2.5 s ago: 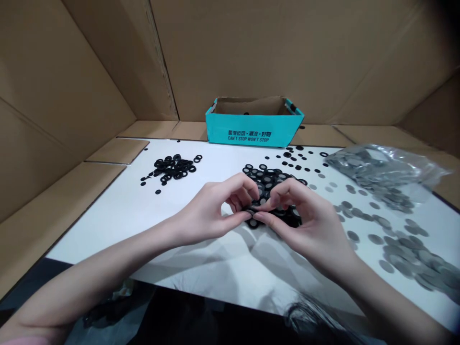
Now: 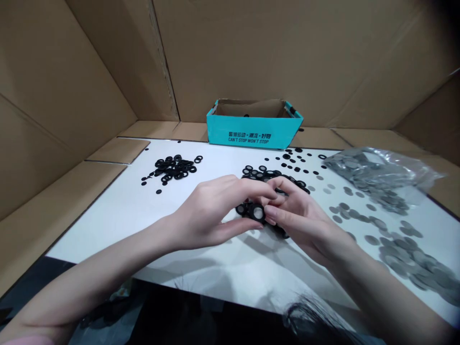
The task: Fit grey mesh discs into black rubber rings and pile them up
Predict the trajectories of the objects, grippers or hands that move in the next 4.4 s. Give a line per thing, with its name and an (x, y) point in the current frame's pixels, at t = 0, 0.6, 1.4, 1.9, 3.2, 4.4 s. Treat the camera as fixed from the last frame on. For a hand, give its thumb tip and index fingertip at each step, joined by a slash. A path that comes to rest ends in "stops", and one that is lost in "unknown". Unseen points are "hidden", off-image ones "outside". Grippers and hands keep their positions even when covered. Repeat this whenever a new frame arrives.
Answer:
black rubber ring: (258, 213) (252, 210) (258, 206) (253, 217) (259, 192) hidden
grey mesh disc: (258, 213) (252, 209) (258, 206) hidden (259, 192) hidden
left hand: (265, 227)/(274, 203) (248, 213)/(258, 197) (265, 223)/(274, 197) (262, 222)/(282, 212) (248, 199)/(257, 176) (255, 211)/(276, 210)
right hand: (265, 206)/(270, 194) (257, 208)/(273, 197) (262, 201)/(274, 192) (254, 213)/(266, 194) (274, 194)/(278, 177) (257, 211)/(270, 190)

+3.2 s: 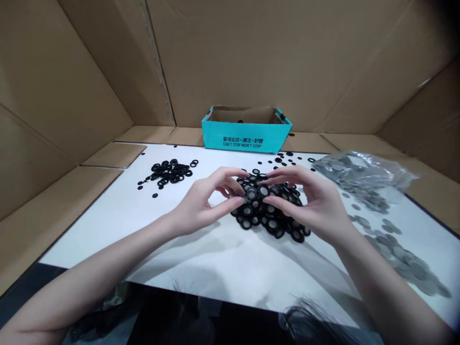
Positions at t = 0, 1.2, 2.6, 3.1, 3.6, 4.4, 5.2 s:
black rubber ring: hidden hidden hidden (173, 165) (183, 159) (245, 196) (247, 204)
grey mesh disc: hidden hidden hidden (352, 221) (357, 207) (249, 196) (246, 200)
left hand: (240, 201)/(249, 179) (247, 212)/(266, 210) (176, 169)/(179, 169) (177, 166)/(177, 166) (186, 164)/(182, 159) (249, 204)/(248, 188) (246, 205)/(248, 195)
right hand: (265, 196)/(269, 180) (249, 212)/(261, 193) (346, 217)/(350, 213) (359, 227)/(356, 224) (359, 213)/(366, 206) (251, 191)/(258, 186) (251, 205)/(251, 192)

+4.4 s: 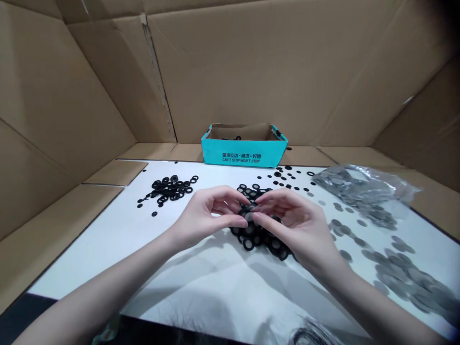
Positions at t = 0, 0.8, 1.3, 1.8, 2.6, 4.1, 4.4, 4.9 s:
black rubber ring: (247, 217) (248, 225) (247, 227) (249, 228) (245, 231) (251, 230) (251, 231) (250, 226)
grey mesh disc: (250, 217) (247, 220) (247, 225) (249, 227) (245, 230) (251, 229) (251, 230) (250, 225)
left hand: (250, 225)/(248, 208) (248, 225)/(249, 216) (245, 228)/(251, 223) (246, 229)/(249, 220) (241, 233)/(249, 227) (246, 229)/(256, 222) (244, 234)/(254, 231) (245, 229)/(258, 216)
right hand: (252, 212)/(259, 206) (253, 226)/(252, 212) (253, 226)/(253, 214) (251, 229)/(258, 218) (251, 227)/(255, 217) (252, 230)/(257, 219) (256, 228)/(273, 224) (256, 226)/(262, 216)

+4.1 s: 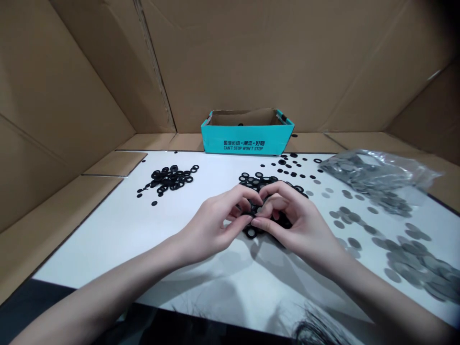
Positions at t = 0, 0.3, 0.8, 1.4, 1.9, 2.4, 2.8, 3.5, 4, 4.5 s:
black rubber ring: (252, 218) (253, 218) (251, 214) (248, 218) (250, 217) (255, 217) (257, 221) (256, 224) (246, 206) (246, 206)
grey mesh disc: (252, 217) (253, 217) (251, 213) (248, 217) (250, 216) (255, 217) (257, 221) (250, 212) (246, 206) (246, 206)
left hand: (247, 216)/(258, 208) (245, 221)/(256, 217) (246, 216)/(260, 202) (240, 221)/(258, 210) (246, 220)/(257, 209) (262, 233)/(267, 204) (266, 232)/(276, 205) (254, 229)/(281, 217) (242, 214)/(265, 186) (173, 174)/(177, 170)
right hand: (254, 217)/(259, 205) (258, 215)/(276, 210) (257, 213)/(264, 202) (255, 215)/(263, 207) (258, 215)/(266, 211) (264, 199)/(263, 198) (256, 210)/(256, 205) (253, 225)/(257, 204) (263, 209)/(268, 193) (286, 181)/(282, 181)

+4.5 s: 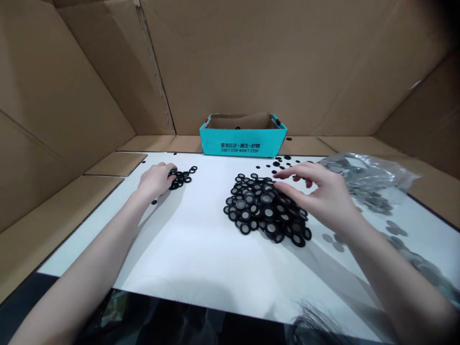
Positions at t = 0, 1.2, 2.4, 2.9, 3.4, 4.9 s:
black rubber ring: hidden (165, 169) (168, 162) (226, 190) (235, 206) (244, 209)
grey mesh disc: hidden (375, 240) (394, 214) (266, 197) (239, 203) (244, 207)
left hand: (173, 174)/(176, 170) (167, 168)/(168, 167) (172, 165)/(171, 163) (227, 192)/(228, 175) (238, 213)/(240, 191) (241, 205)/(242, 197)
right hand: (278, 181)/(275, 181) (379, 246)/(383, 233) (392, 219)/(399, 218) (267, 192)/(274, 180) (240, 198)/(247, 193) (247, 209)/(254, 203)

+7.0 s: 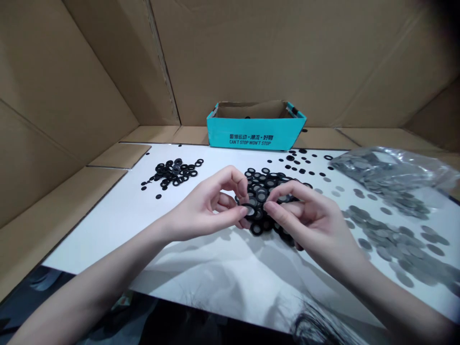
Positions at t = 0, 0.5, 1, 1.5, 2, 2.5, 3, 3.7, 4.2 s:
black rubber ring: (247, 211) (251, 215) (253, 217) (253, 221) (257, 211) (255, 212) (254, 213) (256, 208) (250, 215)
grey mesh disc: (247, 210) (251, 215) (253, 216) (253, 220) (257, 211) (255, 211) (254, 212) (256, 207) (250, 214)
left hand: (250, 209)/(242, 198) (253, 216)/(248, 204) (259, 222)/(258, 208) (254, 227)/(247, 228) (260, 214)/(255, 214) (258, 217)/(248, 222) (256, 219)/(253, 220) (259, 214)/(255, 215) (249, 222)/(247, 224)
right hand: (264, 201)/(269, 208) (258, 218)/(267, 235) (259, 220)/(274, 239) (259, 221)/(272, 242) (263, 212)/(276, 235) (262, 213)/(269, 230) (261, 217)/(270, 233) (263, 214)/(269, 230) (258, 220)/(266, 235)

